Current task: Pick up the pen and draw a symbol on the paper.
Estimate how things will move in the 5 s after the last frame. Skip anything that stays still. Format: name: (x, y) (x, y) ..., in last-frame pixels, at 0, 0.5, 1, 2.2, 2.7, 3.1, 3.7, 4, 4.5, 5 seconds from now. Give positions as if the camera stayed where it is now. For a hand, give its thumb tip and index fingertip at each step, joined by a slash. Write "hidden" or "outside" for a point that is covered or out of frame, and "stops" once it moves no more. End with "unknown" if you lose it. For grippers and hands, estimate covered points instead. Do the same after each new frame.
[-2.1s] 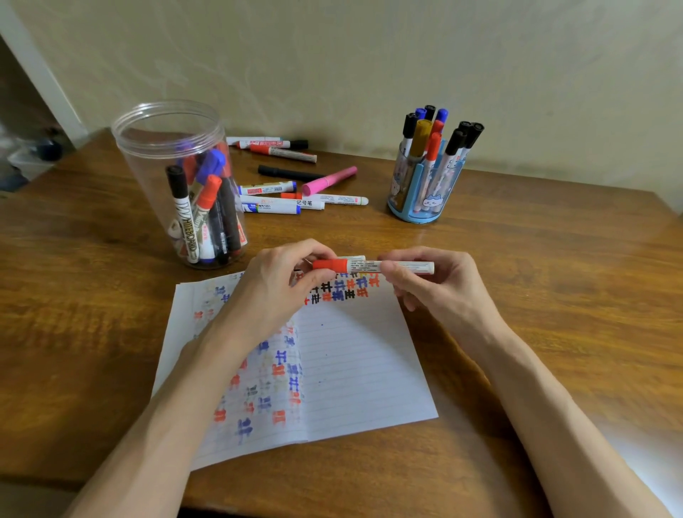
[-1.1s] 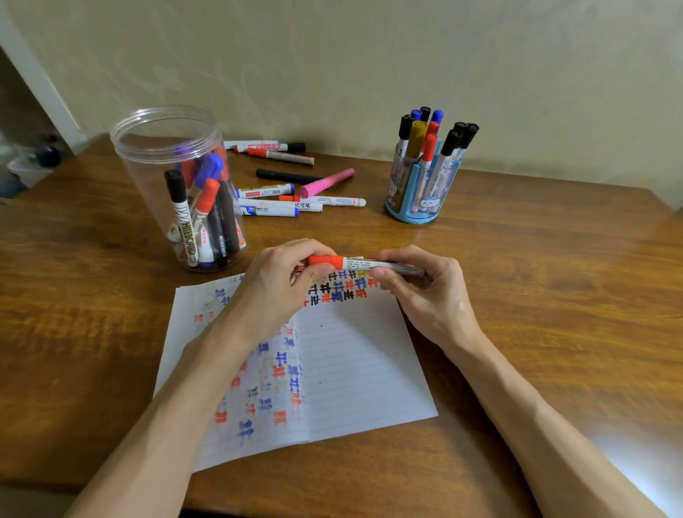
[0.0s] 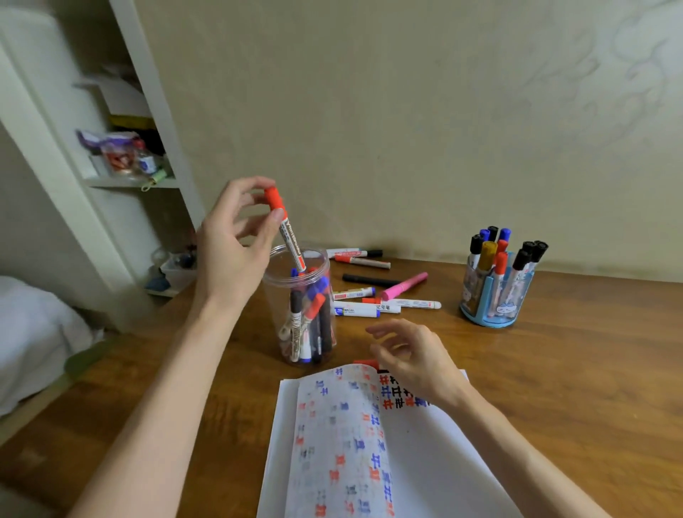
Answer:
red-capped white marker with black print: (286, 230) (299, 285) hidden hidden hidden hidden hidden hidden hidden hidden
red-capped white marker with red stripe: (372, 364) (372, 364) (394, 363) (488, 374) (491, 373) (476, 370) (502, 363) (524, 355) (508, 369) (498, 374)
left hand: (281, 209)/(270, 182) (291, 250)/(292, 248) (281, 266)/(287, 259) (442, 382)/(447, 391) (442, 383)/(449, 398) (449, 392)/(445, 374) (431, 372)/(434, 394) (423, 359)/(426, 369) (417, 372)/(413, 374) (419, 377)/(413, 373)
right hand: (373, 345)/(366, 329) (386, 345)/(378, 332) (393, 365)/(393, 354) (454, 364)/(449, 378) (452, 370)/(446, 380) (446, 363)/(438, 367) (466, 350)/(462, 367) (491, 341)/(484, 357) (472, 370)/(473, 368) (466, 374)/(469, 378)

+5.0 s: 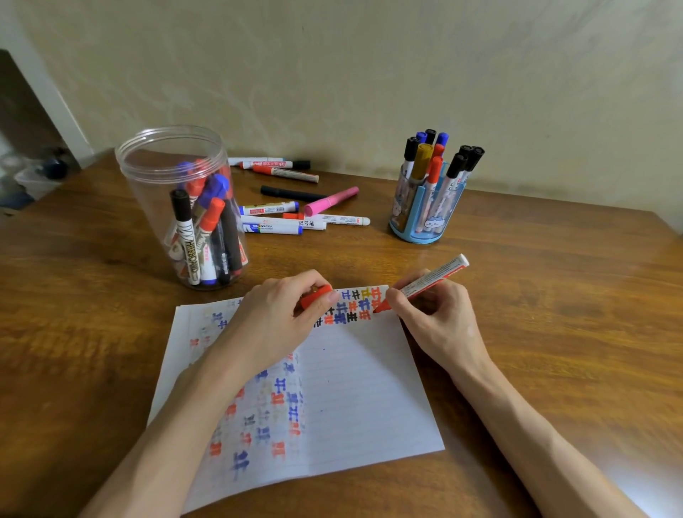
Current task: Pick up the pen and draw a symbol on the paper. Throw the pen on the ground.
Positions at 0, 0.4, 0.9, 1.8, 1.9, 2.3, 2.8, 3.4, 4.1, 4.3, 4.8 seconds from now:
red-capped white marker with red stripe: (420, 284) (423, 283) (419, 286) (424, 285) (426, 283) (423, 286) (425, 284) (410, 280) (376, 299) (374, 298) (358, 288)
left hand: (338, 295)/(334, 291) (338, 296)/(334, 292) (338, 294)/(334, 292) (338, 295)/(333, 294) (338, 296)/(333, 295) (338, 296)/(333, 294) (336, 293)/(338, 289) (343, 303)/(346, 285) (338, 303)/(347, 286) (335, 298)/(342, 285) (333, 288)/(337, 277)
right hand: (388, 290)/(392, 294) (389, 291)/(394, 295) (387, 294)/(390, 300) (391, 292)/(393, 297) (393, 288)/(395, 294) (390, 295)/(393, 299) (394, 291)/(396, 294) (386, 286)/(389, 282) (386, 304)/(382, 295) (381, 303)/(377, 295) (373, 301)/(370, 288)

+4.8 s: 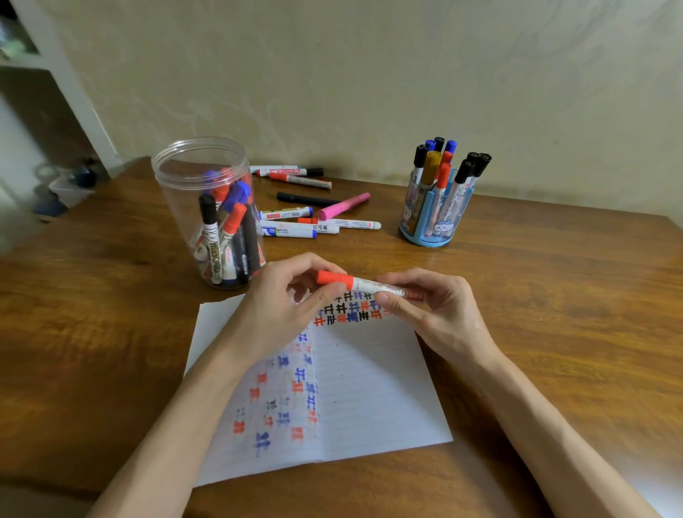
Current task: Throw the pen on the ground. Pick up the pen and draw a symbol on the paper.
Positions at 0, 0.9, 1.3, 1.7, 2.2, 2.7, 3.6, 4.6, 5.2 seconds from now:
red-capped white marker with red stripe: (369, 286) outside outside hidden hidden hidden hidden hidden hidden
pink marker: (345, 205) (345, 205) (345, 205) (345, 205) (345, 205) (345, 205) (389, 270) (449, 261) (427, 278)
left hand: (346, 286)/(349, 276) outside outside (63, 431)/(86, 420) (342, 283)/(349, 272) (337, 221)/(321, 196) (375, 290)/(375, 274) (343, 281)/(347, 275) (352, 300)/(351, 285)
right hand: (383, 299)/(380, 287) (58, 418)/(40, 394) outside (173, 356)/(156, 340) (362, 297)/(354, 284) (383, 282)/(380, 265) (398, 257)/(384, 278) (439, 258)/(428, 272) (411, 282)/(407, 292)

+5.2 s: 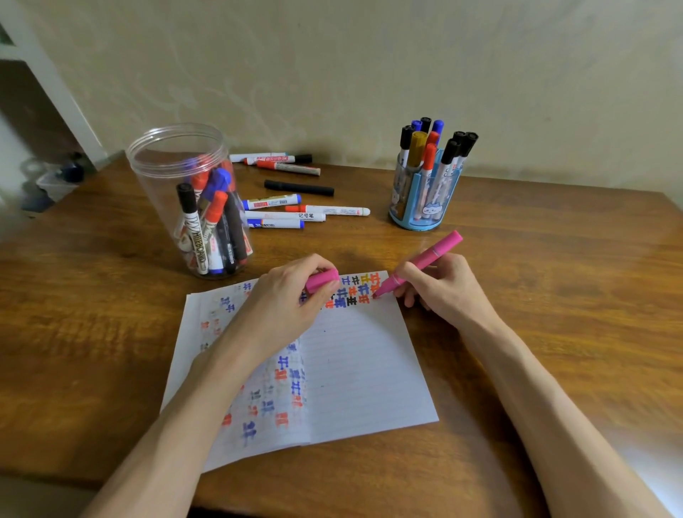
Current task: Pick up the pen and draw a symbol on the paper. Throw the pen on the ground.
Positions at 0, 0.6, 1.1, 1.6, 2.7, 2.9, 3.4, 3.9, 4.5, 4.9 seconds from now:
pink marker: (418, 263) (423, 260) (425, 259) (418, 264) (421, 263) (427, 252) (380, 265) (368, 272) (361, 274) (367, 264)
left hand: (339, 285)/(338, 271) (340, 290)/(339, 274) (339, 289)/(338, 274) (339, 291)/(338, 275) (340, 288)/(339, 270) (341, 292)/(347, 265) (347, 290)/(343, 266) (330, 280)/(333, 262) (329, 278)/(337, 260) (337, 270)/(325, 242)
right hand: (399, 266)/(395, 276) (402, 259)/(403, 270) (404, 261)/(404, 266) (398, 265)/(396, 273) (401, 262)/(402, 269) (407, 252)/(401, 262) (373, 269)/(370, 266) (382, 277)/(384, 270) (368, 276)/(373, 272) (377, 270)/(376, 261)

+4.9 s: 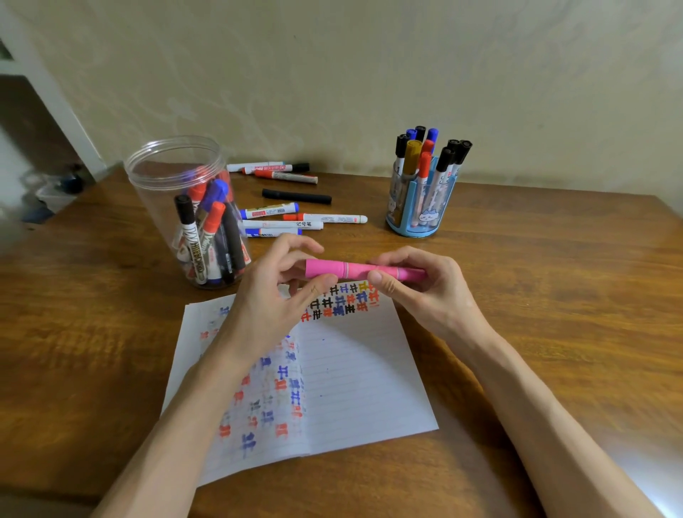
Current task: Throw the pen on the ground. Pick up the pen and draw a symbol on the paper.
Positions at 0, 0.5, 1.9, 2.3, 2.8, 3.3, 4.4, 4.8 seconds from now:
pink marker: (365, 271) (269, 285) hidden hidden hidden hidden hidden hidden
blue-capped white marker: (271, 232) (271, 232) (271, 232) (271, 232) (271, 232) (339, 248) (473, 230) (430, 260)
left hand: (334, 279)/(322, 250) (265, 265)/(248, 227) (108, 409)/(113, 381) (319, 270)/(318, 248) (296, 249)/(290, 214) (340, 248)/(343, 235) (303, 271)/(317, 272) (323, 284)/(331, 268)
right hand: (373, 278)/(373, 269) (304, 312)/(299, 275) (197, 322)/(189, 300) (351, 286)/(347, 273) (355, 283)/(352, 267) (361, 274)/(363, 255) (456, 216)/(445, 246) (390, 264)/(395, 272)

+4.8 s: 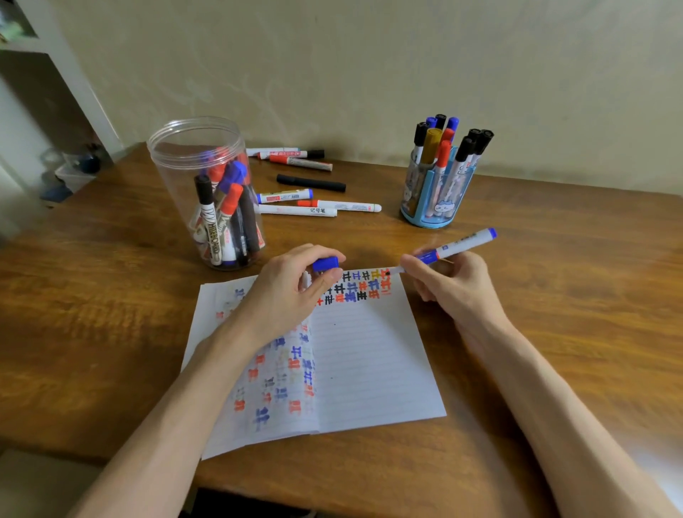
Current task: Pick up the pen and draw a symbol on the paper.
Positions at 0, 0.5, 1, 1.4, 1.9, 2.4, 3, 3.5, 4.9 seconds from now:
blue-capped white marker: (446, 250) (434, 255) (437, 254) (436, 253) (431, 256) (433, 253) (441, 250) (399, 262) (369, 279)
left hand: (338, 270)/(345, 255) (335, 274)/(344, 258) (333, 275)/(342, 259) (333, 276)/(341, 258) (333, 277)/(342, 260) (332, 277)/(341, 258) (341, 286)/(343, 265) (342, 286)/(348, 267) (325, 270)/(335, 261)
right hand: (405, 253)/(409, 262) (394, 265)/(402, 268) (398, 265)/(406, 268) (397, 267)/(406, 270) (394, 271)/(401, 278) (396, 269)/(403, 274) (395, 261)/(402, 262) (378, 264)/(376, 265) (373, 283)/(370, 272)

